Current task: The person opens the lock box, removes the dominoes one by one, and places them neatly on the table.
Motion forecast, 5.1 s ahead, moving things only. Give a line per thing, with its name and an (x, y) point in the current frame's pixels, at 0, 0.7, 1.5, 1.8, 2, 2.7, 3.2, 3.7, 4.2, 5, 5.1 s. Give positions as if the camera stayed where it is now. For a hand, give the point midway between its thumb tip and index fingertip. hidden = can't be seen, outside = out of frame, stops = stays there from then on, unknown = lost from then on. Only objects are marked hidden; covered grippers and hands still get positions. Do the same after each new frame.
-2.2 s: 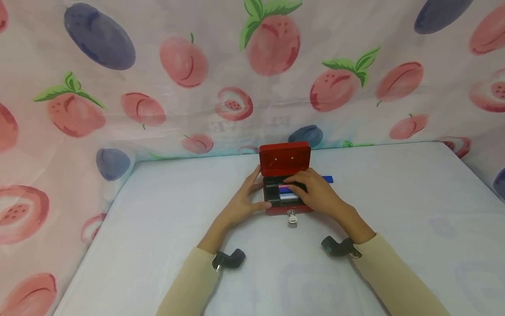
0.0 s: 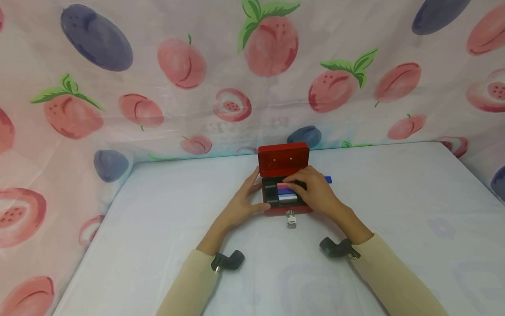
pink domino: (285, 186) (285, 184) (301, 169) (312, 163) (320, 160) (338, 158) (343, 165) (343, 174) (341, 177) stops
right hand: (286, 185) (287, 183) (305, 167) (316, 161) (323, 158) (342, 155) (346, 161) (346, 170) (344, 173) stops

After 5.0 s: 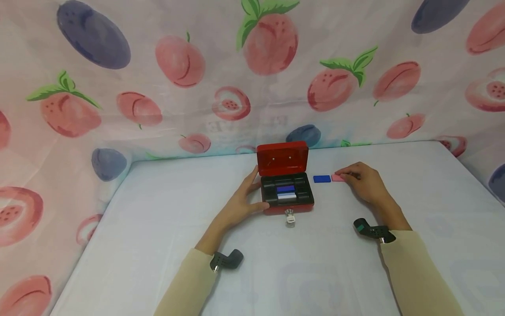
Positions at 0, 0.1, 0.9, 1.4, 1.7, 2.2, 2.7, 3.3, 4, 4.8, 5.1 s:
right hand: (341, 175) (340, 175) (338, 177) (339, 176) (338, 175) (343, 168) (336, 161) (315, 164) (288, 183) stops

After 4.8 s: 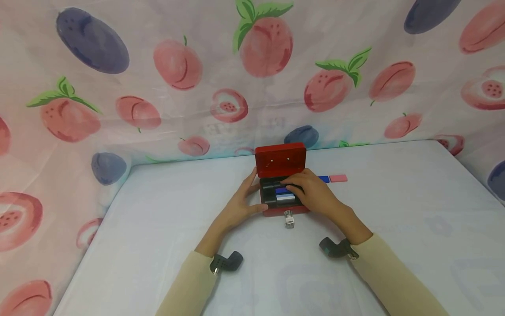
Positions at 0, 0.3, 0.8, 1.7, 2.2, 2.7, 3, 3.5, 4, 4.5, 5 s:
purple domino: (282, 189) (282, 189) (282, 188) (283, 188) (284, 187) (291, 180) (301, 173) (318, 170) (323, 175) (323, 184) (323, 188)
right hand: (285, 186) (285, 187) (285, 190) (285, 187) (286, 185) (294, 178) (305, 170) (320, 167) (326, 173) (326, 183) (327, 187)

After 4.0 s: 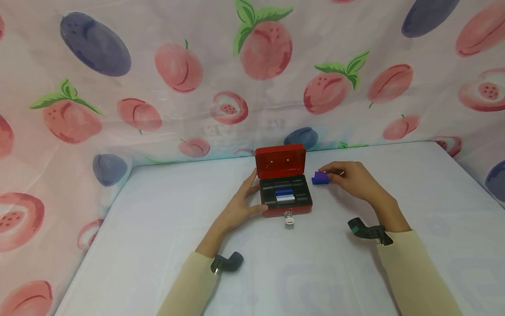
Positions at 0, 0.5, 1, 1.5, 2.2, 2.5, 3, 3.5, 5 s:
purple domino: (322, 176) (322, 185) stops
right hand: (325, 174) (326, 184) (326, 188) (326, 187) (327, 187) (327, 186) (327, 187) (329, 185) (319, 172)

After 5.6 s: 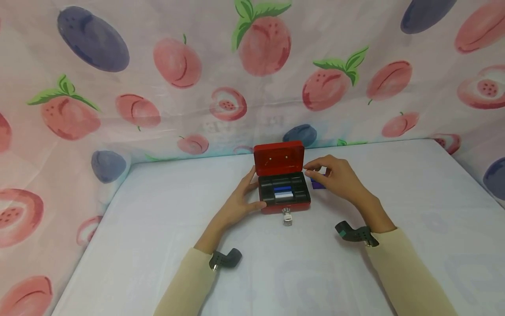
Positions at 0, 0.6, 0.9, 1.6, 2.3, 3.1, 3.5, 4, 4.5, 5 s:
blue domino: (282, 189) (282, 189) (282, 189) (282, 189) (282, 188) (282, 188) (282, 189) (282, 187) (285, 180) (312, 174)
right hand: (306, 171) (293, 182) (288, 186) (283, 189) (282, 189) (282, 189) (282, 189) (284, 185) (288, 179) (315, 172)

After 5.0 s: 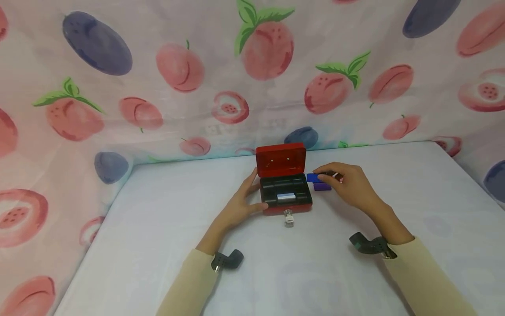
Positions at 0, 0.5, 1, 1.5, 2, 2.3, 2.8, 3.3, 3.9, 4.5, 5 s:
blue domino: (314, 177) (330, 179) (338, 181) (341, 185) stops
right hand: (317, 175) (334, 177) (340, 178) (345, 182) stops

